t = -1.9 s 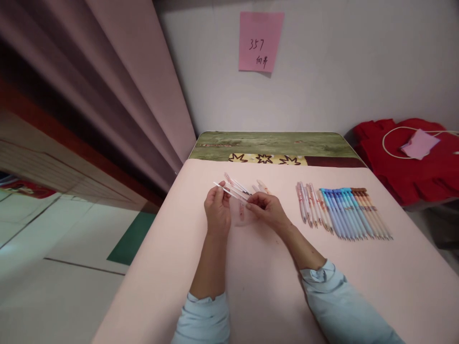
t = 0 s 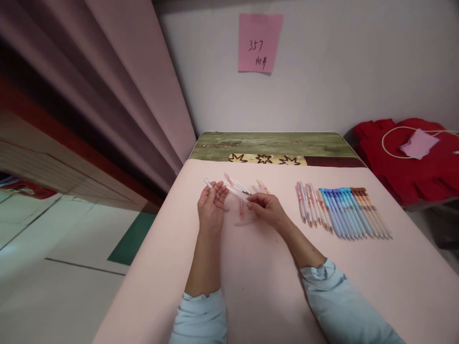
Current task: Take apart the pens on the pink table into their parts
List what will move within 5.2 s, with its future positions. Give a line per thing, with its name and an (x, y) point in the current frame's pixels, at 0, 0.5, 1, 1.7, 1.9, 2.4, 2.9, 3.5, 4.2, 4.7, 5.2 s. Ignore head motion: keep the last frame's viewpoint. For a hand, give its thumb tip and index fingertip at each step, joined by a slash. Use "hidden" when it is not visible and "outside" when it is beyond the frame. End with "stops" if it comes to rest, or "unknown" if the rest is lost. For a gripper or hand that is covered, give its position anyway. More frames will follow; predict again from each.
translucent white upper pen barrel: (210, 185) (210, 188) (213, 187) (223, 185) (224, 185) (222, 186) (219, 186) (221, 185) (223, 186) (226, 182) (225, 180)
left hand: (214, 185)/(213, 185) (215, 184)/(216, 188) (220, 185)/(218, 188) (232, 188)/(232, 187) (233, 188)/(231, 189) (231, 187)/(228, 191) (229, 187)/(226, 191) (231, 187)/(229, 191) (232, 188)/(232, 192) (238, 190)/(236, 189) (235, 188)/(233, 186)
right hand: (247, 205)/(247, 204) (245, 208)/(246, 209) (246, 207)/(247, 208) (251, 198)/(253, 198) (254, 194)/(252, 205) (247, 203)/(253, 200) (249, 199)/(250, 198) (248, 199)/(252, 200) (250, 199)/(251, 206) (249, 200)/(245, 204) (246, 204)/(240, 205)

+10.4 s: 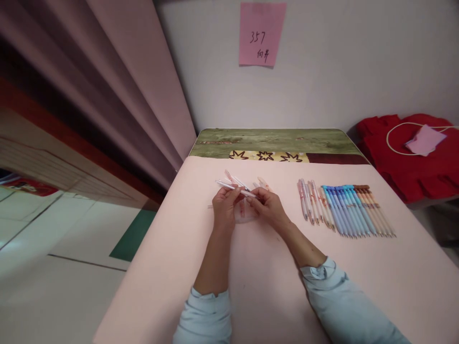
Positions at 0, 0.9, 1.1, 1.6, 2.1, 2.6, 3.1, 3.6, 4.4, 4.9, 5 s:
white pen (front barrel with tip): (241, 191) (241, 190) (241, 190) (240, 190) (241, 191) (305, 182) (308, 196) (305, 198) stops
translucent white upper pen barrel: (226, 184) (227, 183) (227, 183) (225, 182) (230, 180) (302, 170) (307, 186) hidden hidden hidden hidden
left hand: (241, 188)/(237, 187) (242, 188)/(238, 187) (242, 188)/(239, 187) (241, 187)/(237, 186) (244, 189)/(238, 191) (231, 184)/(235, 190) (211, 183)/(213, 189) (207, 184)/(207, 188) (226, 185)/(225, 188) (239, 186)/(237, 185) (237, 186)/(235, 188)
right hand: (248, 199)/(250, 200) (250, 196)/(251, 201) (252, 194)/(251, 204) (252, 194)/(249, 203) (246, 197)/(248, 199) (305, 186)/(309, 194) (308, 185)/(318, 198) (261, 198)/(257, 199) (259, 199)/(258, 202) (253, 200)/(252, 201) (252, 199)/(252, 200)

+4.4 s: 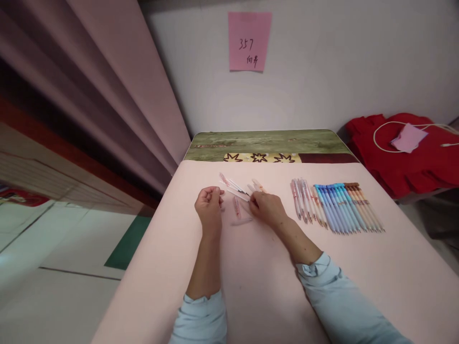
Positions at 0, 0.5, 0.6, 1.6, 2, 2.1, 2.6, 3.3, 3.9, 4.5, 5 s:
white ink refill with dark tip: (238, 194) (235, 192) (231, 191) (216, 191) (220, 191) stops
left hand: (219, 189)/(219, 191) (232, 189)/(231, 188) (230, 189)/(229, 191) (215, 187)/(216, 192) (220, 188)/(220, 193) stops
right hand: (253, 201)/(253, 204) (247, 202)/(246, 203) (246, 201)/(246, 202) (261, 189)/(262, 185) (261, 190)/(261, 189) (261, 189)/(262, 190) (262, 190)/(263, 190) (268, 185)/(266, 184) (265, 187)/(264, 185) (262, 189)/(260, 189) (261, 189)/(260, 190)

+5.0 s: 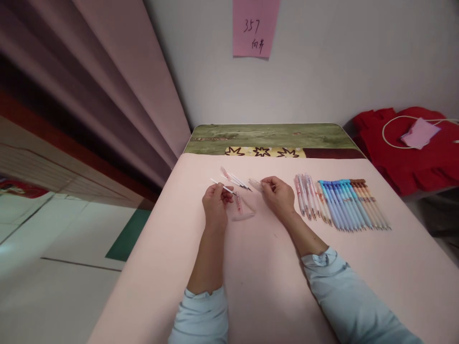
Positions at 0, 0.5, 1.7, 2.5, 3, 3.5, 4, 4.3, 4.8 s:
white ink refill with dark tip: (224, 186) (222, 185) (220, 183) (226, 182) (212, 182) (218, 182) (221, 183) (224, 181) (229, 182)
translucent pink front pen barrel: (256, 183) (256, 185) (253, 193) (251, 199) (249, 198) stops
left hand: (224, 183)/(224, 187) (223, 182)/(222, 186) (221, 181)/(220, 186) (225, 181)/(224, 185) (213, 180)/(212, 184) (220, 180)/(219, 183) (223, 180)/(221, 184) (226, 181)/(225, 185) (232, 182)/(231, 186)
right hand: (264, 183)/(263, 185) (262, 182)/(262, 182) (261, 186)/(260, 189) (268, 190)/(267, 188) (259, 201)/(257, 200) (256, 202)/(256, 203) (256, 201)/(256, 201) (255, 202)/(256, 201) (255, 201)/(254, 196)

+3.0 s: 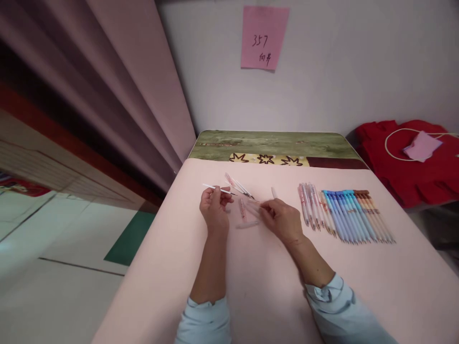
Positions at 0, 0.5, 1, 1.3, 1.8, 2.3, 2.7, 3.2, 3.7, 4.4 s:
white ink refill with dark tip: (219, 189) (225, 189) (228, 190) (231, 189) (236, 190) (247, 194) (271, 181) (276, 178) (264, 180) (242, 196)
translucent pink front pen barrel: (254, 205) (252, 206) (253, 203) (253, 204) (254, 203) (260, 200) (269, 194) (274, 191) (266, 192) (253, 200)
translucent pink upper pen barrel: hidden hidden hidden hidden hidden hidden (223, 211) (224, 210) (224, 197) (226, 193)
left hand: (220, 187)/(219, 191) (227, 187)/(225, 190) (230, 188)/(228, 191) (233, 188)/(231, 192) (240, 190)/(238, 194) (232, 189)/(235, 187) unknown
right hand: (264, 209)/(262, 208) (261, 210)/(261, 210) (261, 209)/(261, 209) (261, 210)/(261, 209) (260, 209)/(259, 204) (263, 203)/(261, 200) (271, 195)/(267, 192) (276, 193)/(270, 188) (269, 197)/(264, 194) (263, 205)/(258, 203)

